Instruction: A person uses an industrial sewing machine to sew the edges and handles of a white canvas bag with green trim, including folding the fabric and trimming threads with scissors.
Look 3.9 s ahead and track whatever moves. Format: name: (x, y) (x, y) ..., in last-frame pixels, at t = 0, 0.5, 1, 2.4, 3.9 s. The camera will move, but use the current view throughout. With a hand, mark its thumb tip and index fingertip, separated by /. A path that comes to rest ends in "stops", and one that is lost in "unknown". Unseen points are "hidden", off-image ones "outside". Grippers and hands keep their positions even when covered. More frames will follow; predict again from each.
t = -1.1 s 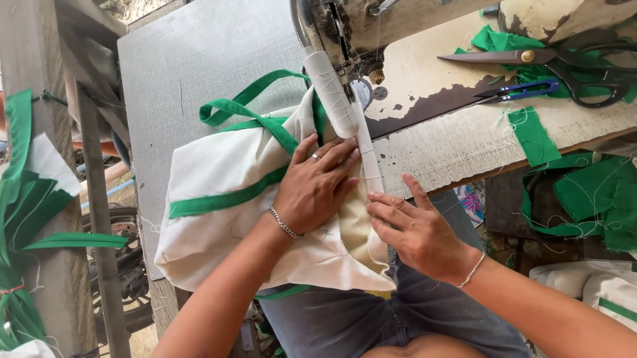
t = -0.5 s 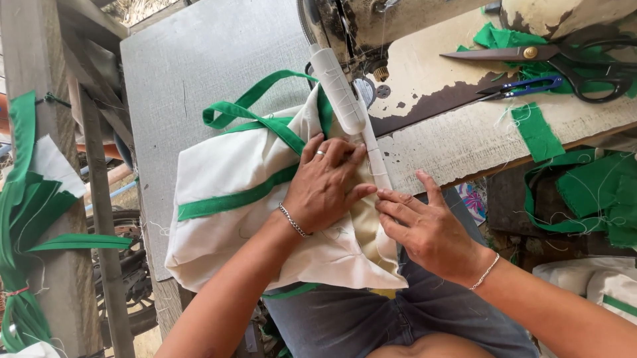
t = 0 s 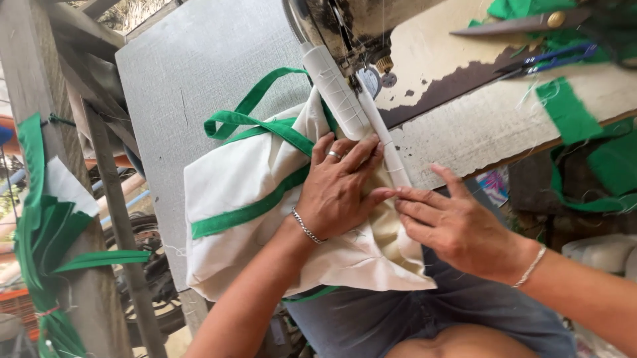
white canvas bag with green trim: (299, 209) (295, 179) (289, 168) (284, 147) (273, 201)
left hand: (395, 194)/(382, 148) (379, 171)/(374, 128) (368, 162)/(365, 115) (356, 139)/(362, 105) (340, 279)/(313, 271)
right hand: (410, 230)/(402, 224) (402, 202)/(392, 201) (390, 185)/(383, 185) (383, 152)/(380, 154) (380, 254)/(372, 259)

